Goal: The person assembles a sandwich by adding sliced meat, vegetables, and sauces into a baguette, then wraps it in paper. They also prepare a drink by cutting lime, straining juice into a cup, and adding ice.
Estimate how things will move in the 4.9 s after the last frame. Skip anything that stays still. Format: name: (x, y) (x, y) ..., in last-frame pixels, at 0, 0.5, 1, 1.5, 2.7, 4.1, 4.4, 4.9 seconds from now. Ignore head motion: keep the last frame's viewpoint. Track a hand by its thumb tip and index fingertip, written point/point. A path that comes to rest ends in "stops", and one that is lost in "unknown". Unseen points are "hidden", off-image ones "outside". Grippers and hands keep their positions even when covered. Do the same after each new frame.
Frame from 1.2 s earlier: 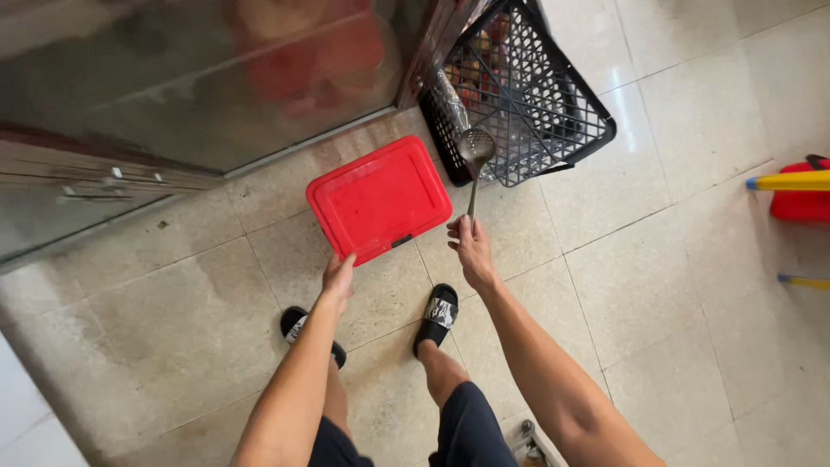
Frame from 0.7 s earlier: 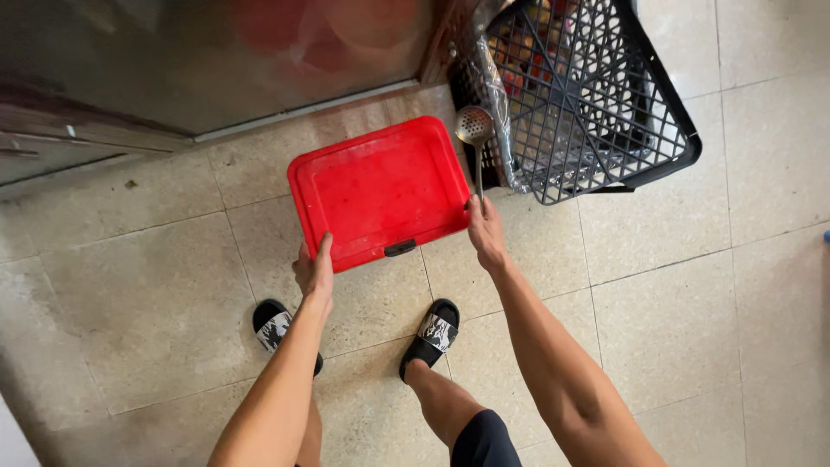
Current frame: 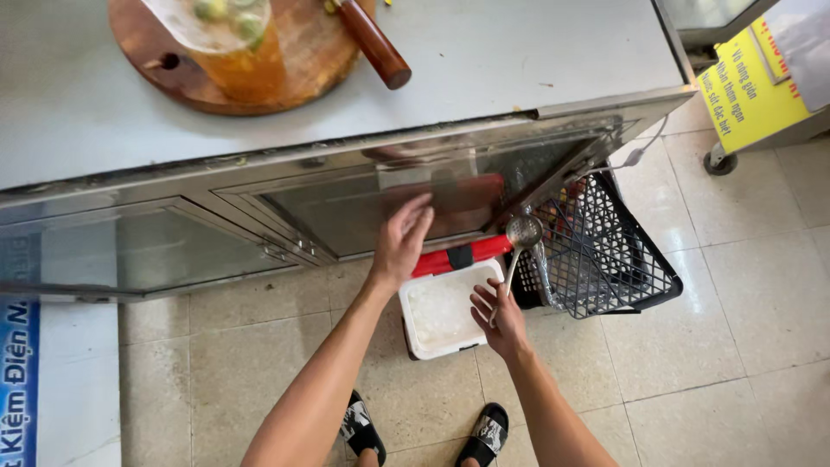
metal slotted ladle: (517, 253) (497, 235) (500, 238) (518, 272) (466, 303) (457, 326) (476, 309) (460, 308)
clear plastic cup of lime drink: (231, 42) outside (245, 109) (408, 338) (416, 314) (408, 309) (423, 308) (445, 310)
left hand: (430, 220)/(423, 202) outside (153, 160)/(140, 65) (405, 367)/(392, 321) (418, 332)/(399, 313) (407, 327)/(388, 308) (422, 326)/(403, 305) (442, 328)/(424, 305)
right hand: (505, 286)/(489, 282) (480, 248)/(466, 245) (479, 243)/(468, 241) (518, 307)/(511, 308) (491, 320)/(488, 319) (478, 331)/(478, 332) (501, 323)/(500, 321) (488, 349)/(485, 334)

